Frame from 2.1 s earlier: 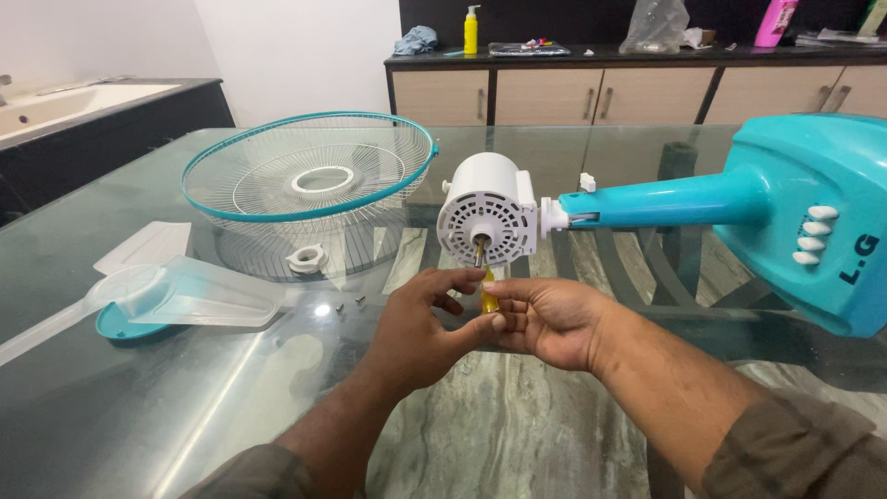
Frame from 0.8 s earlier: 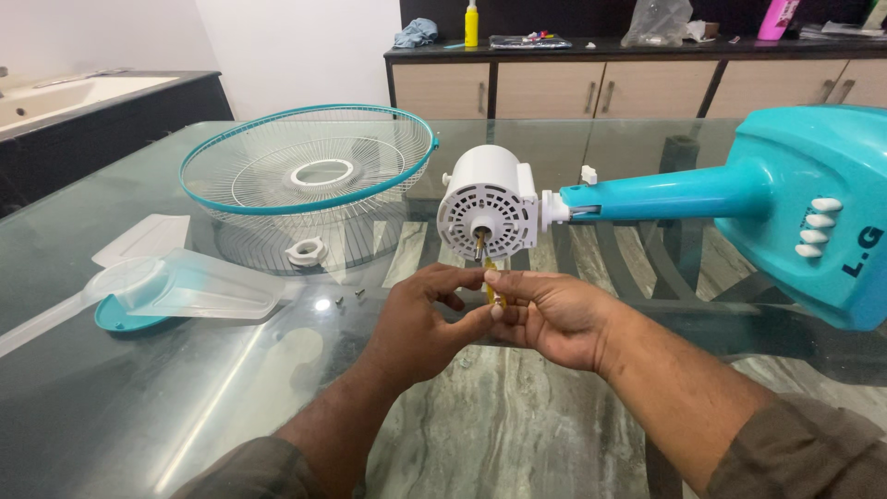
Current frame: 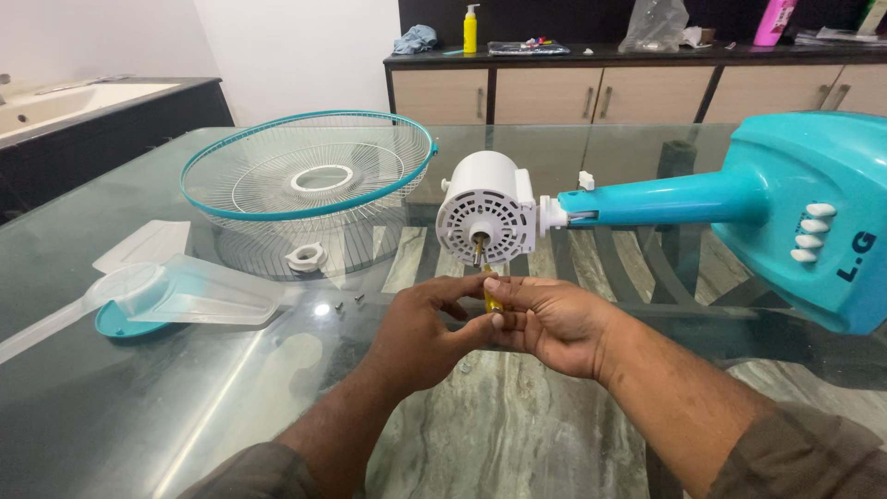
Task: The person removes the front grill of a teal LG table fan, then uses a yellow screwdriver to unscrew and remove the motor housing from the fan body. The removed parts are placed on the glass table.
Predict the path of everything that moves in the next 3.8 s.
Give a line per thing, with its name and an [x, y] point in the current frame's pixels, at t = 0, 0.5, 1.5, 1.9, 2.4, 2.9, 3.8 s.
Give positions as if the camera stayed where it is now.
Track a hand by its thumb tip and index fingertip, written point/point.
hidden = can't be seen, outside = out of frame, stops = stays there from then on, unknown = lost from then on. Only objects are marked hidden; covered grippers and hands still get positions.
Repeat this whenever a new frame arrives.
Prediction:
yellow screwdriver: [491, 291] [493, 294] [491, 288] [493, 288] [495, 292] [496, 296] [573, 284]
right hand: [495, 278]/[475, 289] [496, 278]/[475, 292] [494, 279]/[471, 289] [495, 276]/[471, 288] [500, 284]/[485, 285] [501, 290]/[487, 288] [579, 298]/[582, 278]

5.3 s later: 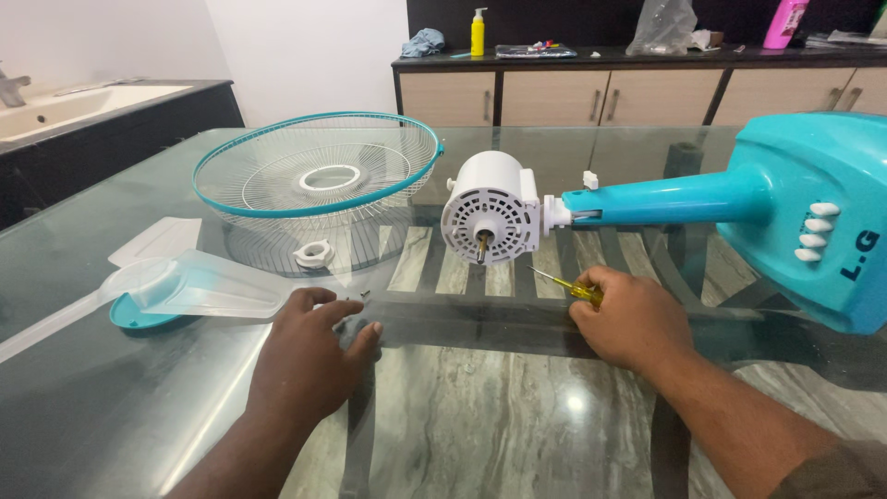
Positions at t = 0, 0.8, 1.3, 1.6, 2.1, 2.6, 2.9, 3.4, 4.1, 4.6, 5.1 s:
yellow screwdriver: [575, 288] [573, 289] [566, 284] [547, 268] [495, 250] [493, 261] [492, 263] [489, 256] [488, 254] [485, 251] [495, 252]
left hand: [373, 330]/[358, 301] [475, 252]/[492, 267] [485, 273]/[500, 291] [474, 265]/[479, 283] [511, 286]/[493, 260] [520, 304]/[489, 255] [511, 296]/[489, 253] [501, 292]/[486, 256] [501, 284]/[487, 261] [496, 274]/[478, 247] [510, 288]/[493, 255]
right hand: [579, 309]/[583, 291] [577, 306]/[581, 293] [570, 300]/[577, 286] [562, 281]/[546, 284] [497, 255]/[490, 266] [504, 250]/[487, 264] [501, 249]/[487, 264] [501, 255]/[483, 262] [497, 256]/[481, 261] [498, 253]/[472, 256] [506, 248]/[489, 255]

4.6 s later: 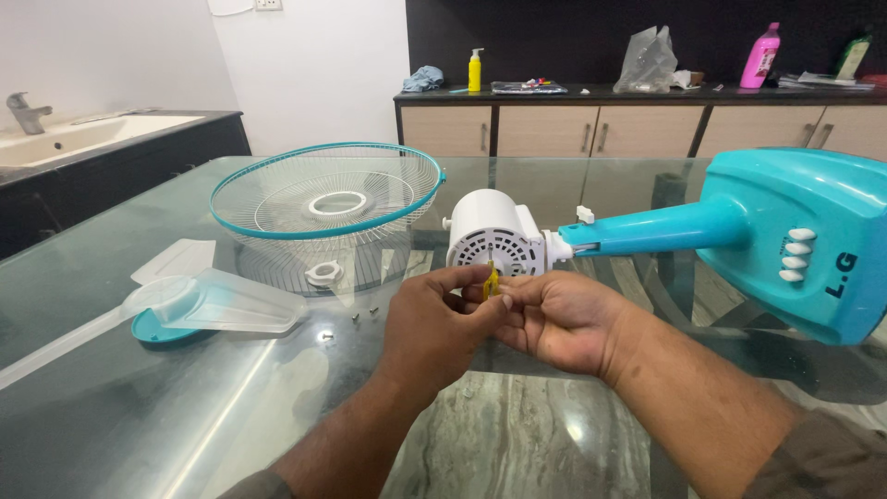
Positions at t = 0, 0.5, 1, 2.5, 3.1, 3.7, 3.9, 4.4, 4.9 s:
left hand: [504, 301]/[485, 274] [517, 314]/[500, 282] [531, 316]/[490, 269] [473, 276]/[494, 292] [487, 294]/[494, 287] [490, 297]/[498, 284] [486, 289]/[498, 287] [496, 275]/[494, 293] [497, 272]/[494, 290]
right hand: [504, 280]/[479, 282] [511, 276]/[494, 281] [507, 273]/[495, 282] [502, 295]/[494, 303] [501, 296]/[491, 307] [498, 297]/[493, 308] [498, 291]/[494, 303] [503, 292]/[495, 303] [504, 288]/[484, 303]

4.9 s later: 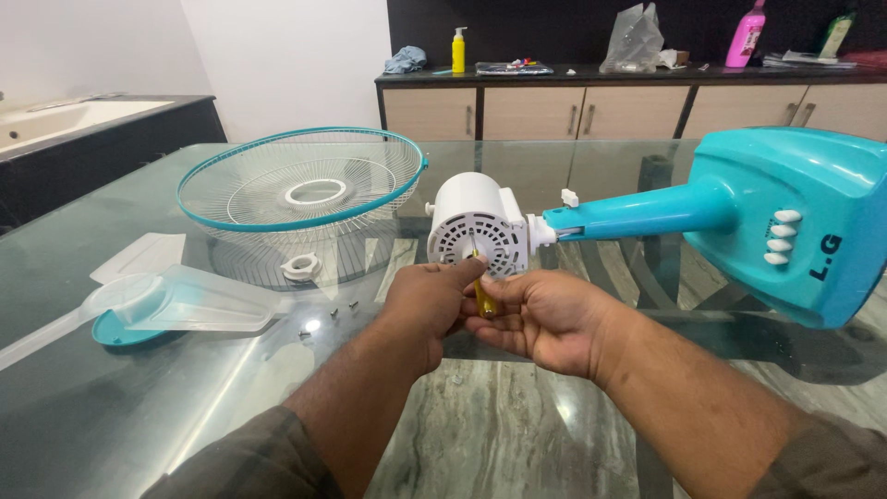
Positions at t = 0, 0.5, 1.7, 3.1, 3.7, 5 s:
right hand: [487, 277]/[468, 292] [488, 275]/[477, 292] [497, 276]/[480, 288] [512, 275]/[494, 290] [491, 277]/[492, 286] [489, 276]/[482, 288]

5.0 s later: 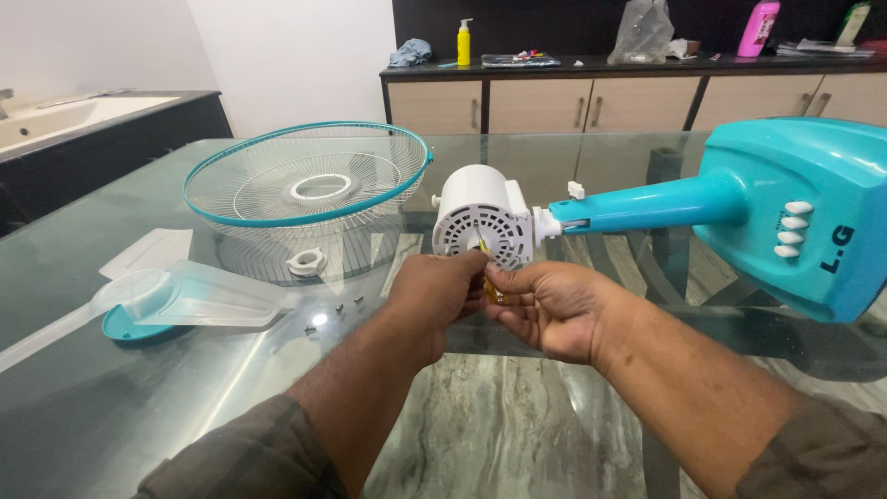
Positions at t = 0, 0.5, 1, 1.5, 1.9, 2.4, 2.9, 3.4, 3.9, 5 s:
right hand: [491, 270]/[484, 282] [481, 280]/[482, 287] [512, 273]/[487, 282] [496, 279]/[488, 294] [493, 276]/[483, 296] [492, 272]/[481, 294] [494, 270]/[483, 293] [497, 275]/[479, 290] [502, 278]/[482, 291] [496, 268]/[484, 283]

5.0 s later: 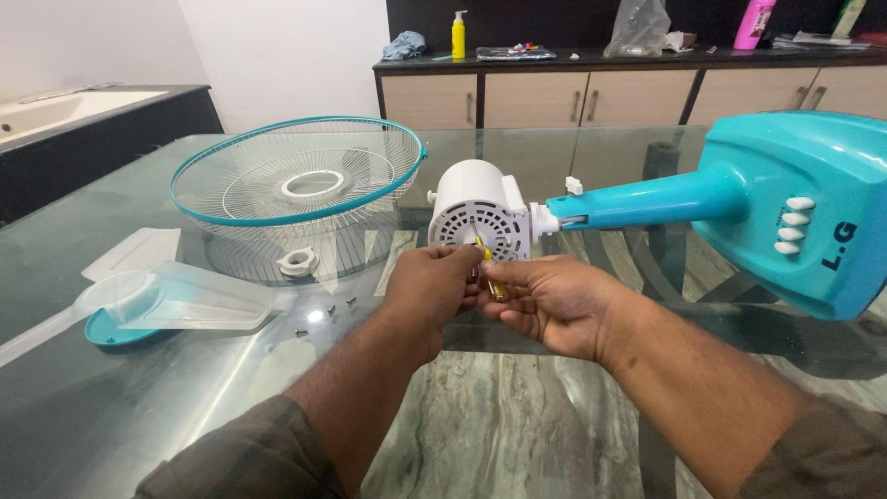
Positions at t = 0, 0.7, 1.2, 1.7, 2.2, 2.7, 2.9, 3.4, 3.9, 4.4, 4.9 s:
yellow screwdriver: [488, 261] [487, 258] [487, 258] [493, 259] [485, 263] [483, 267] [483, 268] [512, 279] [561, 280] [474, 311] [290, 285]
left hand: [476, 251]/[478, 260] [479, 244]/[484, 266] [483, 246]/[484, 268] [487, 245]/[484, 266] [487, 252]/[484, 266] [489, 256]/[480, 271] [489, 257]/[479, 271] [447, 262]/[465, 281] [490, 279]/[494, 301] [470, 287]/[474, 291] [300, 295]/[282, 264]
right hand: [493, 265]/[481, 280] [499, 250]/[482, 264] [494, 260]/[476, 273] [485, 268]/[498, 283] [482, 272]/[478, 291] [485, 276]/[477, 297] [484, 276]/[476, 297] [509, 287]/[498, 299] [516, 305]/[518, 304] [481, 349]/[486, 333] [466, 373]/[476, 353]

